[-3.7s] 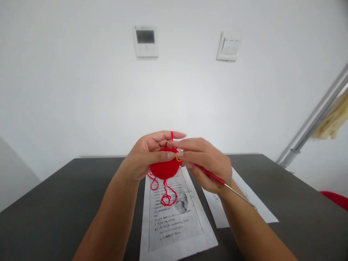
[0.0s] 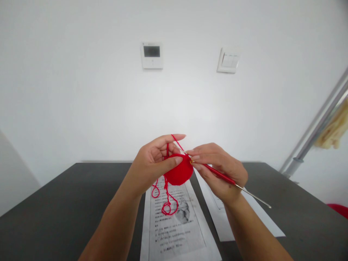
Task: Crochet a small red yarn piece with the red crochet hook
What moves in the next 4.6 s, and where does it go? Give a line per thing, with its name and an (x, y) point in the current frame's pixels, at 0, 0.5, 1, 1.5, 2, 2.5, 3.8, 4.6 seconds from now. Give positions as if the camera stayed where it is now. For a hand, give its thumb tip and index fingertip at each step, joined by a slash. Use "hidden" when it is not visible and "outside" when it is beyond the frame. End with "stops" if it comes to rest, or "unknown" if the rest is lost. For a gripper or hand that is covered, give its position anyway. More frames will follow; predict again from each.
red-handled crochet hook: (221, 175) (225, 166) (233, 166) (233, 177) (214, 173) (200, 175) (227, 167) (214, 170)
small red crochet piece: (178, 170) (177, 169) (177, 170) (178, 163) (176, 163) (176, 159) (177, 175) (176, 166)
left hand: (185, 158)/(185, 138) (183, 156)/(184, 137) (184, 160)/(186, 143) (178, 154)/(186, 144) (182, 153)/(177, 136) (182, 148)/(178, 133) (186, 163)/(186, 153) (189, 158)/(181, 133)
right hand: (191, 164)/(189, 161) (202, 161)/(201, 159) (207, 162)/(204, 163) (199, 162)/(192, 167) (187, 165)/(185, 162) (184, 157)/(181, 156) (199, 164)/(200, 162) (188, 160)/(186, 161)

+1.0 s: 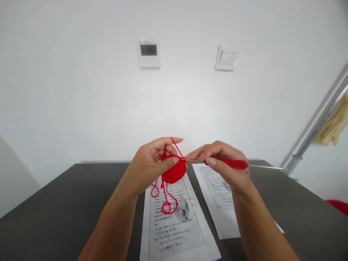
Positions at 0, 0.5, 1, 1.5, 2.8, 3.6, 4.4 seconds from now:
red-handled crochet hook: (230, 164) (230, 175) (211, 172) (197, 174) (224, 165) (211, 169) (208, 169)
small red crochet piece: (174, 170) (175, 162) (173, 163) (174, 158) (175, 175) (173, 165) (168, 168)
left hand: (182, 160)/(183, 142) (176, 153)/(184, 143) (180, 152)/(174, 135) (180, 147)/(175, 132) (183, 162)/(184, 152) (186, 157)/(178, 132) (179, 157)/(184, 138)
right hand: (204, 161)/(201, 162) (197, 160)/(189, 166) (185, 164)/(182, 161) (181, 156)/(178, 155) (196, 163)/(196, 161) (186, 159)/(183, 160) (182, 161)/(179, 163)

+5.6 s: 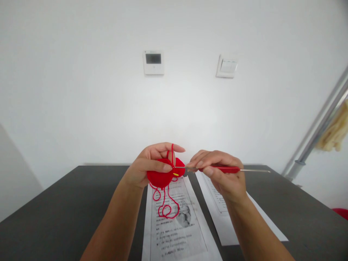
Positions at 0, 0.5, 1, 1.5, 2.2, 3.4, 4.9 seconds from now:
red-handled crochet hook: (223, 170) (216, 178) (222, 171) (224, 166) (228, 178) (225, 181) (226, 182)
small red crochet piece: (161, 174) (171, 173) (175, 168) (172, 169) (174, 164) stops
left hand: (175, 169)/(182, 152) (184, 166)/(185, 144) (182, 155)/(182, 142) (180, 157)/(181, 142) (176, 156)/(181, 140) (174, 154)/(183, 141) (172, 155)/(183, 141)
right hand: (203, 170)/(199, 168) (188, 171)/(182, 166) (195, 163)/(194, 162) (204, 160)/(200, 161) (197, 166)/(191, 169) (193, 165)/(187, 169) (194, 165)/(189, 171)

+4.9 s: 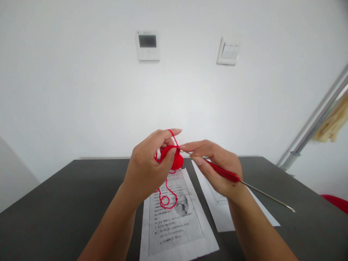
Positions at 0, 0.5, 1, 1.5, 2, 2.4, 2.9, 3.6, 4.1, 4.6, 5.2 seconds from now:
red-handled crochet hook: (226, 174) (226, 174) (222, 174) (229, 177) (218, 170) (202, 171) (221, 159) (213, 167) (202, 167) (213, 166) (224, 165)
small red crochet piece: (171, 154) (171, 155) (169, 156) (170, 154) (179, 162) (176, 155) (171, 152) (172, 163) (173, 153) (168, 166) (155, 165)
left hand: (169, 147)/(180, 132) (169, 147)/(180, 133) (170, 148)/(174, 130) (172, 147)/(182, 136) (186, 150)/(179, 130) (183, 144)/(176, 126) (175, 144)/(176, 130) (182, 155)/(183, 140) (180, 146)/(177, 125) (179, 155)/(186, 135) (169, 153)/(182, 134)
right hand: (193, 158)/(187, 164) (192, 157)/(186, 163) (190, 159)/(184, 165) (192, 161)/(188, 164) (189, 162)/(188, 157) (184, 152)/(180, 151) (192, 152)/(188, 153) (185, 160)/(178, 155) (182, 151)/(176, 151) (186, 160)/(181, 160) (196, 162)/(192, 160)

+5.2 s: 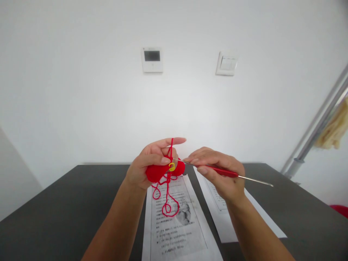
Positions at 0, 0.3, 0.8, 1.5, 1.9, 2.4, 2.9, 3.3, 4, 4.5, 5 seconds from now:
red-handled crochet hook: (223, 172) (222, 167) (221, 172) (223, 162) (228, 165) (229, 166) (226, 176) (214, 178) (199, 178) (206, 166) (214, 157)
small red crochet piece: (159, 171) (162, 169) (174, 171) (172, 174) (173, 173) (173, 173) (173, 165) (177, 160) (176, 160) (170, 151) (172, 165)
left hand: (171, 160)/(184, 142) (176, 164)/(182, 146) (185, 158)/(184, 142) (179, 161)/(180, 145) (181, 160)/(182, 146) (178, 159)/(182, 148) (173, 157)/(182, 155) (178, 154)/(175, 134) (184, 150)/(177, 134) (173, 147)/(174, 133) (179, 157)/(180, 141)
right hand: (197, 169)/(193, 166) (201, 166)/(198, 164) (192, 166)/(190, 163) (204, 160)/(199, 161) (207, 162)/(201, 164) (206, 164)/(201, 167) (191, 165)/(188, 171) (188, 166)/(187, 163) (183, 163)/(177, 158) (187, 157)/(178, 154) (192, 154)/(189, 155)

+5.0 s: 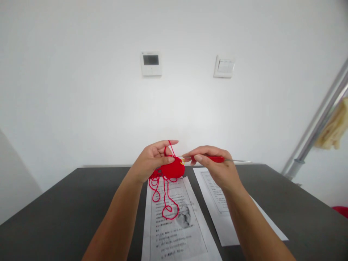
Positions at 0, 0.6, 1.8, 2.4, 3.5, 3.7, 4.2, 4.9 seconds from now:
red-handled crochet hook: (213, 159) (207, 168) (206, 169) (212, 165) (206, 159) (208, 158) (209, 156) (215, 172)
small red crochet piece: (171, 167) (169, 171) (166, 171) (151, 172) (178, 173) (179, 174) stops
left hand: (178, 158)/(179, 143) (181, 160)/(180, 135) (175, 163)/(183, 144) (162, 166)/(176, 151) (182, 152)/(187, 143) (181, 153)/(187, 144) (183, 153)/(188, 145) (186, 171)/(187, 142)
right hand: (191, 156)/(188, 156) (185, 166)/(178, 162) (183, 165)/(178, 163) (193, 164)/(190, 163) (184, 161)/(185, 159) (180, 160)/(182, 167) (179, 164)/(186, 165) (188, 163)/(186, 165)

